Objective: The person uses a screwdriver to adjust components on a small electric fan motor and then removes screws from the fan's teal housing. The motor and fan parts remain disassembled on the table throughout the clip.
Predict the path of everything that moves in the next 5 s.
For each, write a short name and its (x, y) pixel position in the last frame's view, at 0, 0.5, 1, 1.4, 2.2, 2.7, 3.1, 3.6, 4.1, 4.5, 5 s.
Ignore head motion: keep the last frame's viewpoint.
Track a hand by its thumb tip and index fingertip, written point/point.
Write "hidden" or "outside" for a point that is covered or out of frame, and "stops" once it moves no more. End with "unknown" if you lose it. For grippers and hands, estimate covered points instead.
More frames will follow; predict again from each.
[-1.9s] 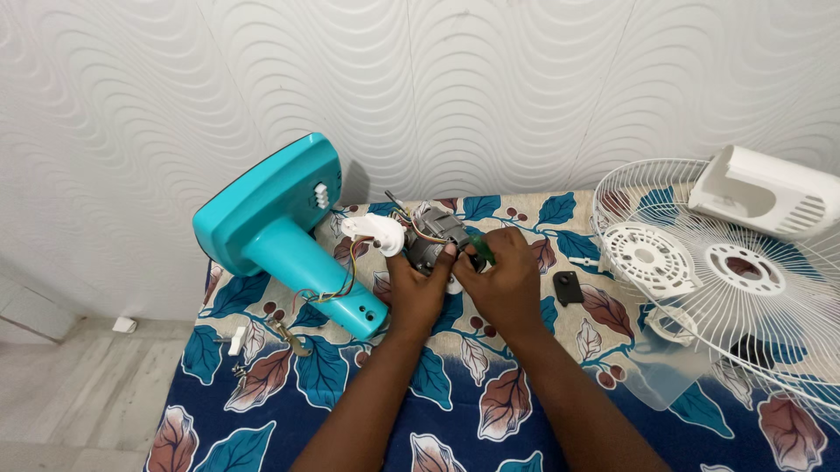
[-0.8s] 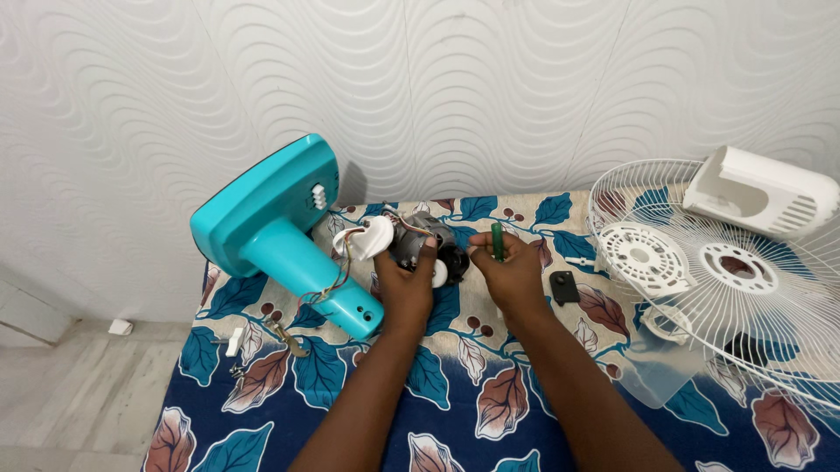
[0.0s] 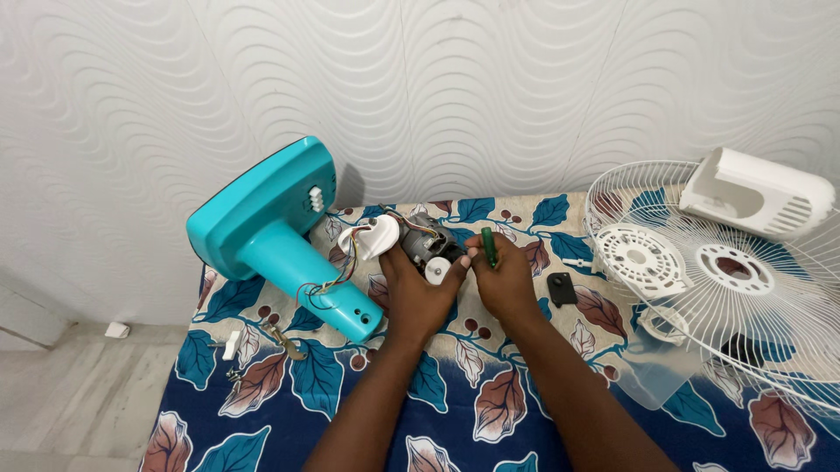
green screwdriver: (490, 246) (486, 244) (482, 245) (478, 246) (481, 248) (471, 253) (467, 255) (467, 253) (460, 263) (465, 259) (469, 258)
white plastic neck bracket: (373, 237) (371, 236) (374, 220) (364, 253) (369, 266) (369, 266) (369, 266) (369, 266) (369, 266) (369, 266) (376, 263)
left hand: (469, 261)/(391, 225) (459, 259)/(395, 222) (437, 267)/(406, 235) (440, 270)/(419, 237) (446, 260)/(443, 249) (444, 269)/(435, 262) (392, 343)/(381, 332) (246, 373)/(224, 371) (234, 381)/(216, 372) (261, 367)/(239, 356) (412, 262)/(395, 238)
right hand: (469, 249)/(468, 244) (466, 249)/(464, 246) (461, 248)/(459, 245) (456, 250)/(455, 247) (453, 258)/(456, 247) (450, 260)/(455, 245) (447, 260)/(453, 248) (448, 260)/(454, 248) (438, 266)/(449, 242) (446, 267)/(456, 248) (450, 263)/(457, 247)

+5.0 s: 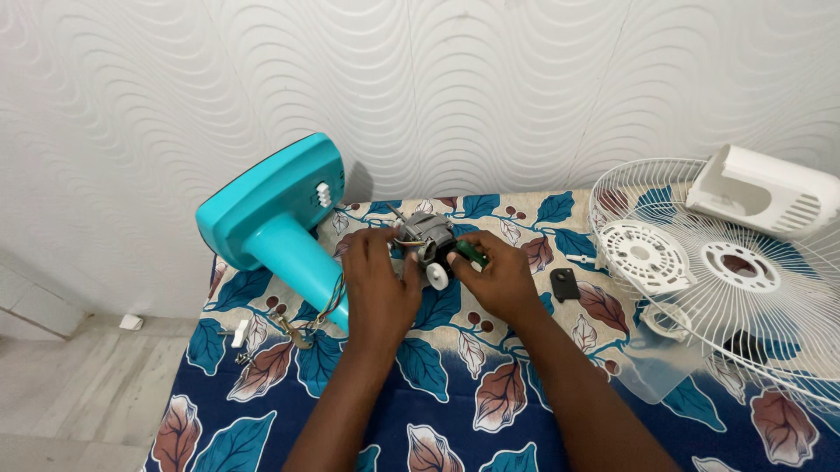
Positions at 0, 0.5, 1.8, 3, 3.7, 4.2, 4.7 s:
green screwdriver: (469, 252) (470, 251) (465, 255) (453, 263) stops
left hand: (412, 255)/(395, 231) (395, 258)/(369, 238) (407, 254)/(396, 228) (407, 242)/(397, 226) stops
right hand: (450, 257)/(457, 241) (452, 255)/(458, 240) (447, 257)/(456, 248) (441, 256)/(456, 261) (442, 257)/(456, 261) (438, 255)/(454, 282) (442, 257)/(460, 275)

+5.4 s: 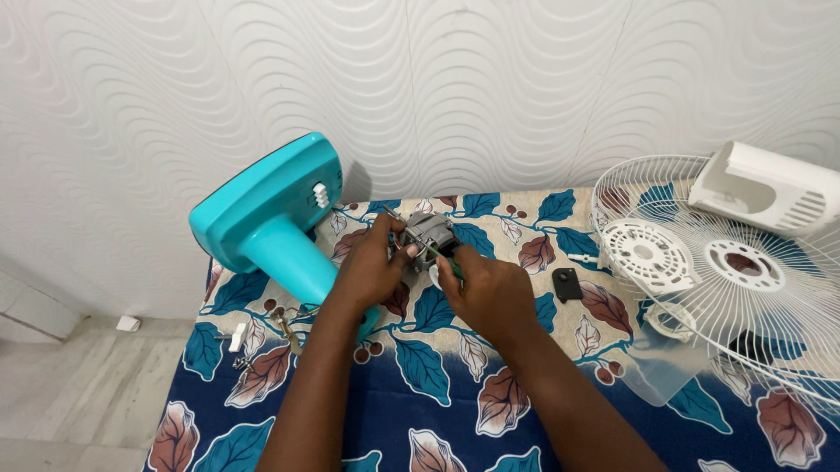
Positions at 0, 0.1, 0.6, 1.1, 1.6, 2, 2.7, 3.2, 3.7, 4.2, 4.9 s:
green screwdriver: (448, 262) (449, 264) (438, 256) (438, 251) (472, 234) (469, 234) (481, 243) (481, 243) (481, 243) (481, 243) (468, 236)
left hand: (415, 248)/(400, 228) (414, 247)/(400, 228) (416, 248)/(400, 227) (415, 251)/(402, 228) (440, 255)/(406, 213) (439, 258)/(404, 211) (433, 250)/(400, 222) stops
right hand: (439, 262)/(458, 267) (440, 263)/(458, 269) (441, 256)/(451, 279) (441, 263)/(454, 262) (483, 239)/(482, 245) (487, 241)/(477, 255) (492, 239)/(480, 253) (491, 240)/(482, 255) (492, 240)/(482, 255) (490, 239)/(481, 254) (479, 238)/(477, 263)

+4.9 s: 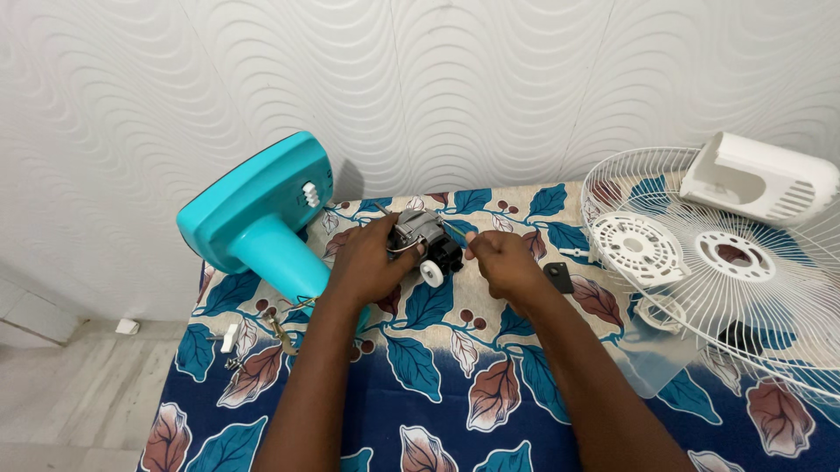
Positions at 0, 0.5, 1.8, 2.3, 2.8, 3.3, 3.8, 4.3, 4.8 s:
green screwdriver: (458, 232) (457, 231) (506, 214) (519, 222) (508, 224) (493, 227) (475, 228) (464, 245) (448, 244)
white plastic neck bracket: hidden hidden (389, 235) (386, 193) stops
left hand: (419, 251)/(394, 216) (417, 249)/(390, 214) (395, 230)/(385, 212) (438, 246)/(392, 226) (451, 259)/(402, 215) (446, 257)/(390, 231) stops
right hand: (469, 235)/(468, 260) (462, 242)/(477, 240) (459, 233)/(489, 230) (476, 226)/(493, 232) (471, 229)/(464, 236) (459, 232)/(456, 242) (460, 230)/(469, 235) (456, 246)/(461, 241) (456, 242)/(463, 244)

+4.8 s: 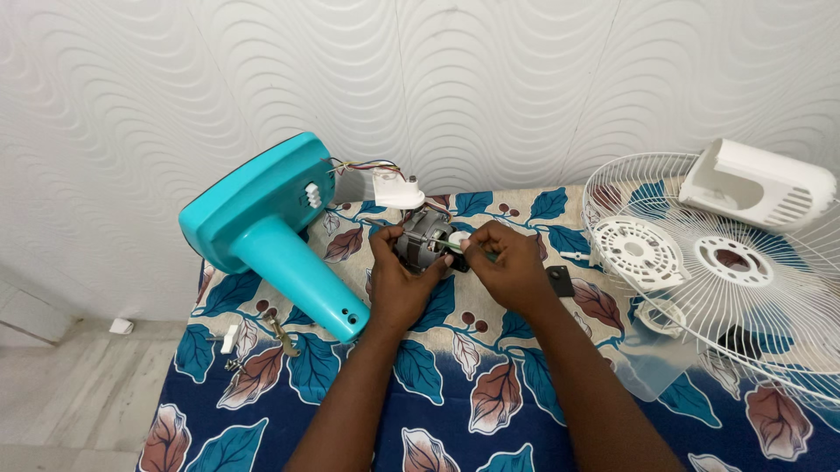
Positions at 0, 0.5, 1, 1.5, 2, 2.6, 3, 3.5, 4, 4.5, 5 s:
right hand: (462, 244)/(469, 247) (460, 247)/(466, 253) (447, 263)/(456, 261) (464, 247)/(472, 252) (463, 247)/(469, 252) (463, 248)/(471, 255) (458, 248)/(469, 260) (460, 249)/(472, 263) (462, 246)/(473, 259) (455, 247)/(464, 252) (467, 243)/(466, 245)

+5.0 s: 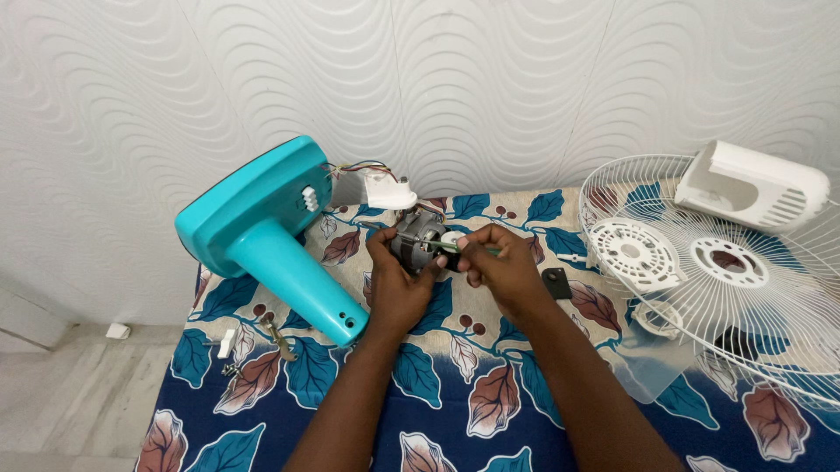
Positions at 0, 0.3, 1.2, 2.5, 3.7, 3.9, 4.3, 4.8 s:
green screwdriver: (454, 246) (446, 249) (457, 253) (441, 249) (430, 261) (465, 252) (451, 248) (447, 250)
right hand: (465, 245)/(464, 247) (461, 241)/(468, 276) (447, 258)/(467, 257) (447, 260)/(462, 263) (427, 271)/(445, 261) (449, 249)/(466, 259) (461, 252)/(468, 265) (462, 251)/(467, 279)

